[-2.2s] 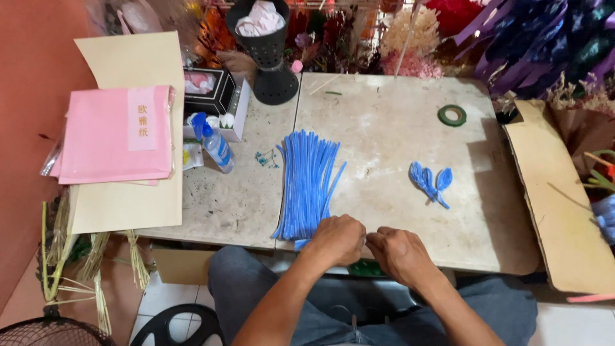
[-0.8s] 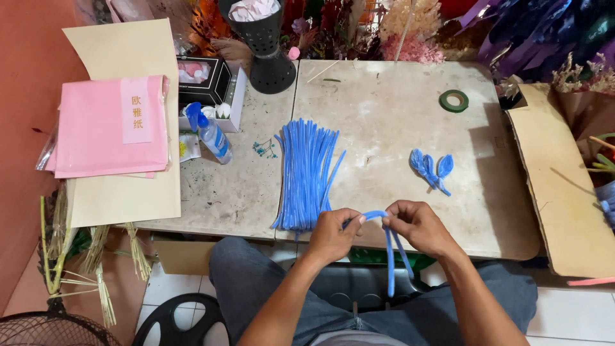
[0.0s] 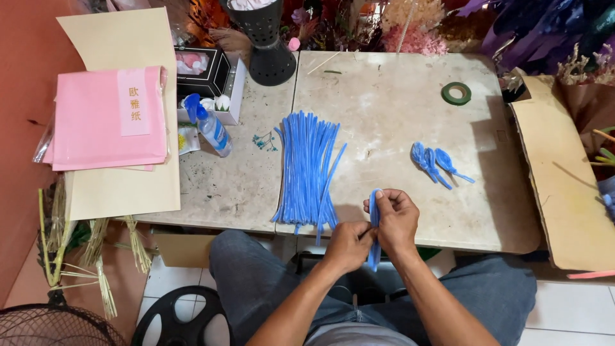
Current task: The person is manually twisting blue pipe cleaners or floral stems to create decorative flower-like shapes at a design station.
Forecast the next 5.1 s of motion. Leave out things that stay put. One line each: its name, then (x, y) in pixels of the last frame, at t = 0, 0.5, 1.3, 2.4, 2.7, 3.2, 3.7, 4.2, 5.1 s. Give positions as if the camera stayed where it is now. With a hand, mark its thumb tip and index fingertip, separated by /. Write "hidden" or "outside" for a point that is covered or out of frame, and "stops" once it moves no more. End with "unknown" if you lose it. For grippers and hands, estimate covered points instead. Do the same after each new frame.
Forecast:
folded bunch of blue pipe cleaners: (374, 226) (375, 223) (361, 209) (358, 211) (358, 209) (358, 211) (362, 221) (371, 225) (374, 256)
left hand: (376, 227)/(372, 240) (374, 233)/(376, 236) (365, 222)/(368, 232) (368, 235)/(365, 241) (365, 233)/(364, 240) (363, 232)/(356, 245) (356, 216)/(346, 205) (361, 222)/(360, 225) (374, 258)/(360, 253)
right hand: (380, 193)/(380, 195) (375, 191)/(377, 190) (367, 236)/(367, 234) (365, 213)/(358, 210) (363, 217)/(358, 213) (363, 222)/(357, 220) (372, 229)/(373, 243) (374, 241)/(373, 206) (375, 257)/(381, 262)

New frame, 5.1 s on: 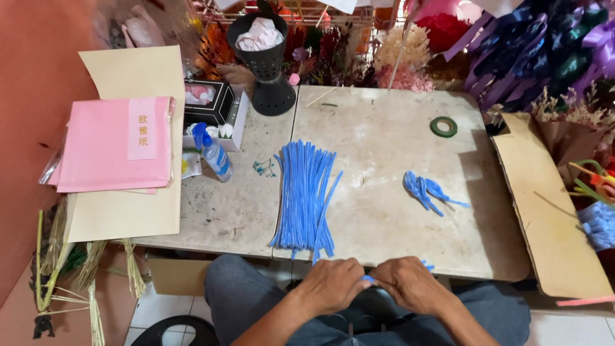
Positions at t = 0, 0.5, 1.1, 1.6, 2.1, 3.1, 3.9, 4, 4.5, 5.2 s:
folded bunch of blue pipe cleaners: (369, 280) (364, 281) (361, 249) (367, 247) (351, 244) (366, 259) (377, 259) (376, 259) (375, 256) (368, 247)
left hand: (369, 283)/(356, 277) (356, 279)/(346, 282) (357, 244)/(357, 248) (352, 243)/(354, 245) (337, 230)/(340, 231) (351, 256)/(350, 261) (359, 254)/(364, 267) (359, 253)/(361, 266) (367, 264)/(367, 279) (361, 260)/(365, 270)
right hand: (370, 281)/(376, 286) (372, 287)/(365, 288) (370, 274)/(369, 262) (369, 254)/(361, 251) (380, 256)/(376, 257) (374, 265)/(368, 243) (372, 245)/(370, 246) (372, 242)/(369, 244) (371, 239)/(371, 250) (359, 250)/(367, 264)

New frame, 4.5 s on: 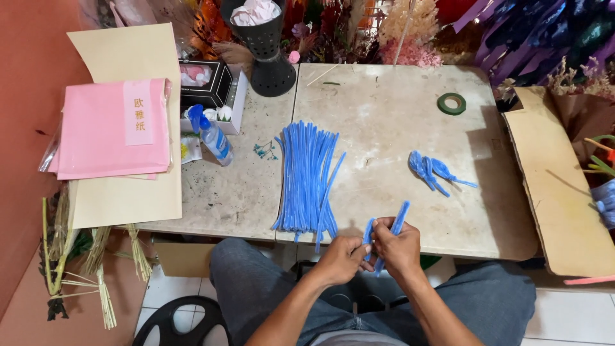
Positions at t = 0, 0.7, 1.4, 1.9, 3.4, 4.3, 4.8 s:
folded bunch of blue pipe cleaners: (380, 238) (372, 230) (376, 246) (374, 248) (376, 243) (378, 251) (372, 245)
left hand: (372, 246)/(371, 261) (365, 242)/(369, 252) (363, 236)/(357, 251) (362, 231)/(357, 248) (369, 249)/(367, 252) (378, 242)/(378, 247) (373, 244)/(364, 257)
right hand: (375, 221)/(375, 232) (363, 233)/(371, 246) (379, 248)/(376, 248) (386, 245)/(369, 238) (376, 252)/(376, 236) (381, 232)/(380, 234) (375, 230)/(373, 231)

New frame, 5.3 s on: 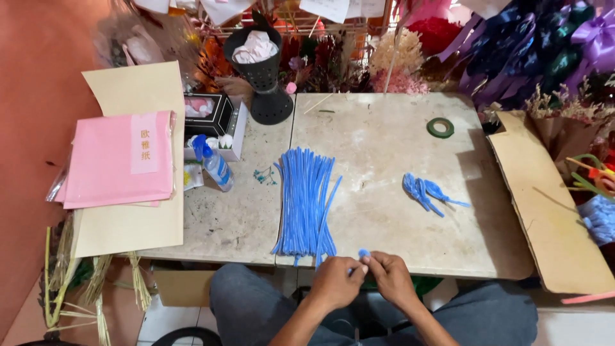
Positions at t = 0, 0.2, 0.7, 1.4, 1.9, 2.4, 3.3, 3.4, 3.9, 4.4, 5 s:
folded bunch of blue pipe cleaners: (362, 259) (359, 273) (364, 267) (344, 281) (349, 265) (333, 267) (299, 244) (313, 235) (343, 253) (354, 272) (346, 288)
single blue pipe cleaner: (328, 202) (328, 202) (328, 202) (328, 202) (328, 202) (328, 202) (358, 224) (358, 246) (347, 237) (349, 250) (346, 266)
left hand: (365, 266)/(356, 285) (363, 265)/(363, 273) (360, 261)/(359, 270) (360, 269)/(355, 281) (353, 255)/(352, 256) (339, 254)/(338, 268) (298, 235)/(303, 233) (313, 228)/(321, 227) (349, 248)/(357, 246) (352, 260)/(349, 274) (346, 230)/(350, 215)
right hand: (366, 257)/(368, 272) (363, 271)/(366, 288) (363, 270)/(366, 274) (363, 279)/(362, 295) (359, 263)/(354, 269) (356, 258)/(353, 262) (360, 221)/(364, 203) (361, 245)/(355, 246) (358, 242)/(357, 250) (356, 254)/(352, 258) (353, 267)/(350, 274)

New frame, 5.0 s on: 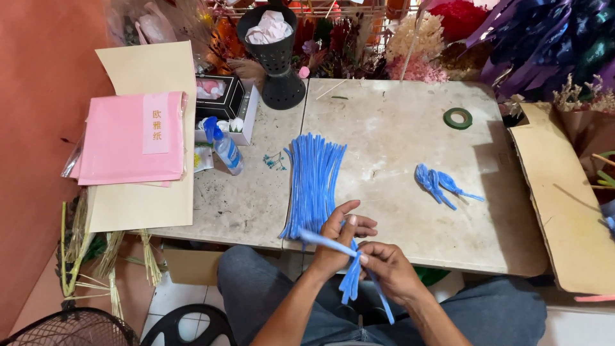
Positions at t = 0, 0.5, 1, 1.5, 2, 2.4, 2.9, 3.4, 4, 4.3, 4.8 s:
folded bunch of blue pipe cleaners: (352, 276) (362, 266) (373, 264) (362, 250) (370, 256) (364, 260) (366, 263) (364, 266) (361, 271) (360, 268) (365, 264)
single blue pipe cleaner: (354, 254) (356, 244) (376, 244) (366, 230) (359, 237) (355, 234) (353, 243) (351, 244) (351, 248) (349, 246) (347, 244)
left hand: (355, 218)/(360, 203) (359, 235)/(360, 234) (336, 211)/(340, 212) (362, 236)/(359, 231) (370, 245)/(356, 261) (366, 243)/(347, 256) (364, 244)/(367, 247) (366, 243)/(368, 248) (370, 249)/(371, 252) (367, 246)/(366, 248) (368, 246)/(364, 240)
right hand: (360, 255)/(356, 262) (372, 250)/(366, 253) (386, 251)/(385, 252) (376, 239)/(371, 241) (377, 240)/(373, 236) (373, 246)/(366, 232) (371, 248)/(363, 245) (369, 249)/(367, 248) (378, 256)/(372, 257) (371, 257)/(371, 253) (375, 252)/(372, 245)

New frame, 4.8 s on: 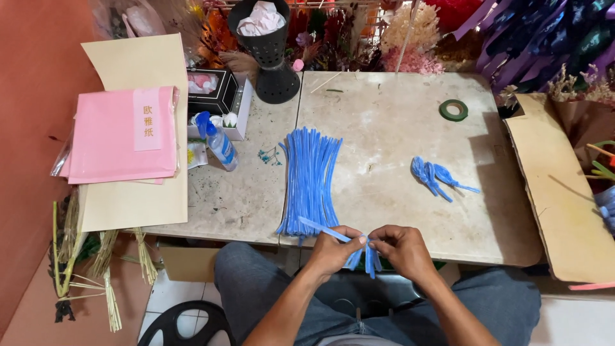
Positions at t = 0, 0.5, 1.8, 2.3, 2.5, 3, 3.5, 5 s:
folded bunch of blue pipe cleaners: (364, 258) (363, 254) (357, 288) (354, 291) (351, 293) (374, 275) (370, 259) (369, 271)
single blue pipe cleaner: (346, 238) (342, 239) (364, 250) (363, 245) (362, 250) (398, 222) (396, 203) (392, 210)
left hand: (367, 240)/(363, 234) (366, 235)/(363, 235) (383, 285)/(381, 291) (383, 290)/(383, 299) (380, 296)/(380, 306) (389, 255)/(384, 273) (379, 239)/(378, 249) (378, 242)/(384, 242)
right hand: (374, 246)/(371, 239) (373, 240)/(370, 234) (357, 224)/(355, 232) (356, 219)/(347, 218) (353, 222)/(345, 229) (414, 186)/(410, 191) (392, 213)/(380, 220) (384, 218)/(371, 229)

